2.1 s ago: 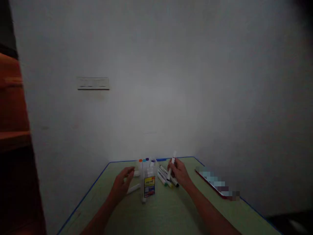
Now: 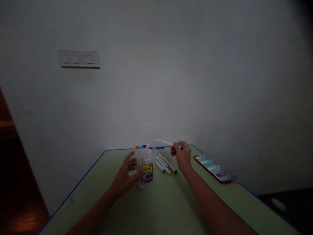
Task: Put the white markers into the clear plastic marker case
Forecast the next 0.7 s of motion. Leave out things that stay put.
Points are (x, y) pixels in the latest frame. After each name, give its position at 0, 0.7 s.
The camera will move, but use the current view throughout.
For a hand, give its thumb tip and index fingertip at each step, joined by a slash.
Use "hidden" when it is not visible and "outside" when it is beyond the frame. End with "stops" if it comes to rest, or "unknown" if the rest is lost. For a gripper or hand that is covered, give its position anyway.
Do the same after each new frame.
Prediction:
white marker: (169, 144) (170, 151)

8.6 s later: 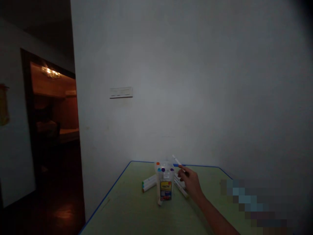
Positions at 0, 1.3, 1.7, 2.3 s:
clear plastic marker case: (165, 185) (152, 173) (158, 183) (163, 188)
right hand: (179, 171)/(177, 166) (151, 184)/(151, 168) (158, 201)/(155, 187) (164, 209)/(166, 189)

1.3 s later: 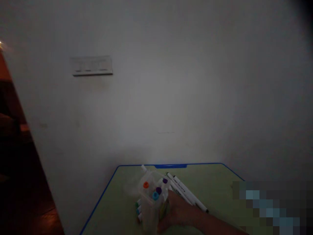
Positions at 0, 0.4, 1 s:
clear plastic marker case: (153, 206) outside outside
right hand: outside/(149, 192) outside outside

